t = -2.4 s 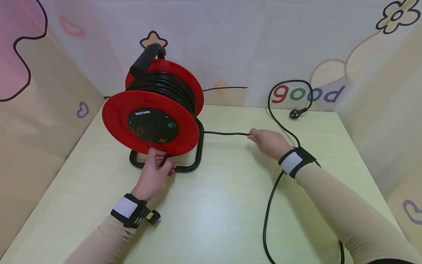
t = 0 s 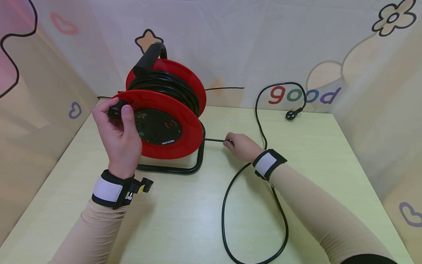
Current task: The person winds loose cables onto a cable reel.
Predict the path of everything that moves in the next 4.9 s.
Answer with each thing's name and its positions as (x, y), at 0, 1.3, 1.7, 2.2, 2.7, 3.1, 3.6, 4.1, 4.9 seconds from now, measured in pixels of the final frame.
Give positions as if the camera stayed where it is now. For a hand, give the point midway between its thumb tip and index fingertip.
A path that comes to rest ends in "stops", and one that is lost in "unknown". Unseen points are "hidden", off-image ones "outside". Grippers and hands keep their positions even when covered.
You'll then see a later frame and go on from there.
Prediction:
black power cable with plug: (239, 145) (239, 146) (235, 149) (253, 152) (275, 154) (288, 153) (286, 151) (273, 151) (250, 152)
left hand: (135, 104) (193, 123) (208, 152) (204, 159) (194, 164) (195, 163) (189, 160) (171, 160) (135, 142)
right hand: (226, 143) (228, 146) (223, 149) (242, 153) (265, 156) (277, 156) (275, 153) (264, 153) (242, 155)

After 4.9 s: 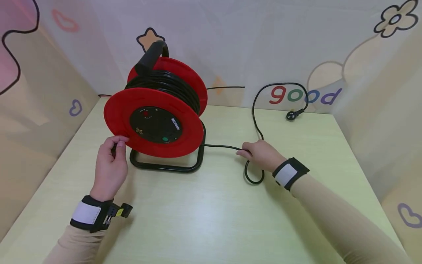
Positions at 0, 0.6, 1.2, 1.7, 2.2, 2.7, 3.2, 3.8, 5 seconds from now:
black power cable with plug: (251, 152) (234, 150) (258, 156) (283, 167) (273, 169) (287, 158) (281, 156) (272, 153) (255, 149)
left hand: (135, 140) (129, 122) (129, 118) (128, 120) (126, 120) (124, 123) (125, 107) (149, 101) (199, 154)
right hand: (242, 154) (226, 152) (252, 158) (275, 165) (263, 172) (278, 159) (272, 158) (262, 156) (246, 153)

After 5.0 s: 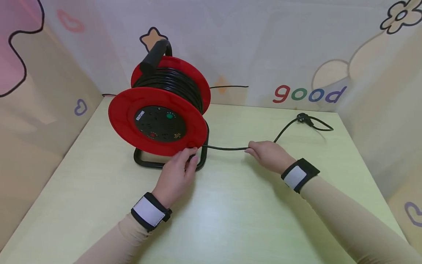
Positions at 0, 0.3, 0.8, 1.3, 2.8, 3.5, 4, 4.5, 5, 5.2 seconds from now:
black power cable with plug: (258, 148) (262, 148) (268, 142) (293, 147) (286, 153) (249, 151) (234, 151) (227, 149) (237, 146) (238, 146)
left hand: (202, 153) (194, 158) (178, 158) (171, 156) (150, 149) (121, 116) (139, 102) (188, 113) (194, 118) (197, 121)
right hand: (250, 152) (254, 153) (259, 148) (289, 152) (283, 157) (243, 154) (227, 153) (225, 153) (238, 151) (238, 151)

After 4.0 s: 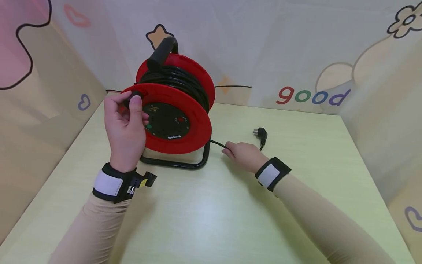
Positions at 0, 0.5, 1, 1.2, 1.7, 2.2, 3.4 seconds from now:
black power cable with plug: (236, 150) (230, 148) (239, 146) (240, 145) (224, 144) (211, 131) hidden
left hand: (145, 99) (193, 112) (199, 116) (202, 119) (210, 142) (195, 156) (186, 164)
right hand: (229, 152) (227, 152) (240, 151) (241, 151) (224, 143) (205, 123) (208, 132)

